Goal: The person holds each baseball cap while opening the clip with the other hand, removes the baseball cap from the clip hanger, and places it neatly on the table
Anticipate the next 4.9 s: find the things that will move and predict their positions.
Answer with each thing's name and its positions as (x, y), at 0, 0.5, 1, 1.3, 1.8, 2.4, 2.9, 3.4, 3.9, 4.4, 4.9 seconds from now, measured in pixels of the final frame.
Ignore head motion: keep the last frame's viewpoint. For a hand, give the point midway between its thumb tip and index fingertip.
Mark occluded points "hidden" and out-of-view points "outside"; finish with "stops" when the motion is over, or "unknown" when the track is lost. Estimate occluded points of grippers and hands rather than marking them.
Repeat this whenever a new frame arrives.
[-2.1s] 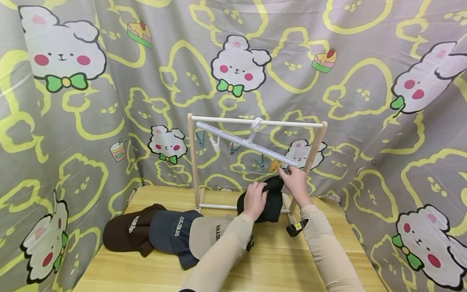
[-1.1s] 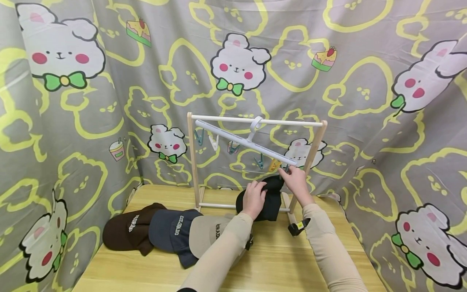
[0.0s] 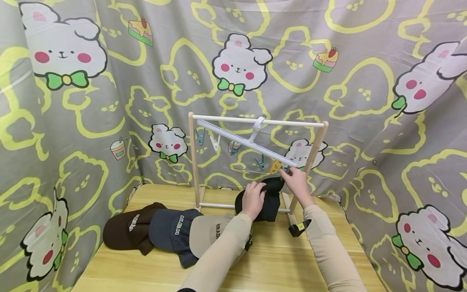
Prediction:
black baseball cap: (263, 201) (263, 201) (263, 200) (261, 199) (261, 199) (259, 198) (257, 199) (255, 200) (255, 204) (259, 210) (262, 216)
white clip hanger: (250, 144) (250, 145) (251, 145) (253, 145) (255, 146) (258, 146) (262, 146) (266, 146) (270, 146) stops
left hand: (267, 188) (267, 188) (267, 188) (264, 186) (264, 186) (262, 185) (260, 186) (259, 187) (259, 190) (263, 197) (268, 203)
right hand: (286, 175) (287, 175) (288, 175) (289, 175) (292, 175) (297, 172) (301, 173) (304, 174) (306, 175) stops

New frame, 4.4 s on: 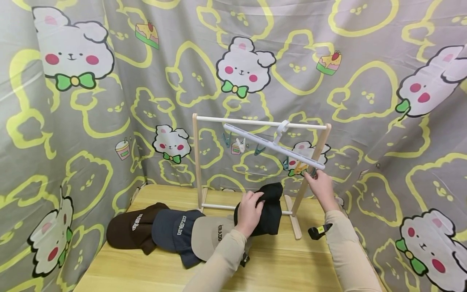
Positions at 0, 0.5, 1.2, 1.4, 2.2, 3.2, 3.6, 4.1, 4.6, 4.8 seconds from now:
black baseball cap: (261, 211) (264, 217) (265, 223) (266, 225) (265, 229) (266, 236) stops
left hand: (265, 198) (270, 204) (274, 211) (275, 212) (277, 217) (280, 225) (281, 226) stops

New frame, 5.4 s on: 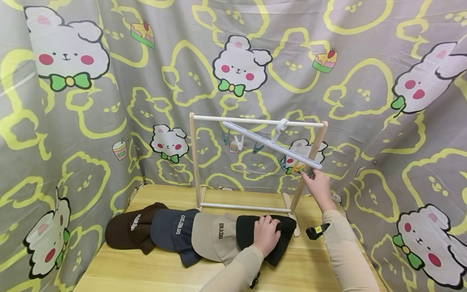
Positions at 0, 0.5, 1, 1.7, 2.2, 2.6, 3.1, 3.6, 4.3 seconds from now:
left hand: (282, 228) (283, 230) (284, 232) (282, 234) (280, 236) (280, 236) (277, 234) (272, 230) (260, 222)

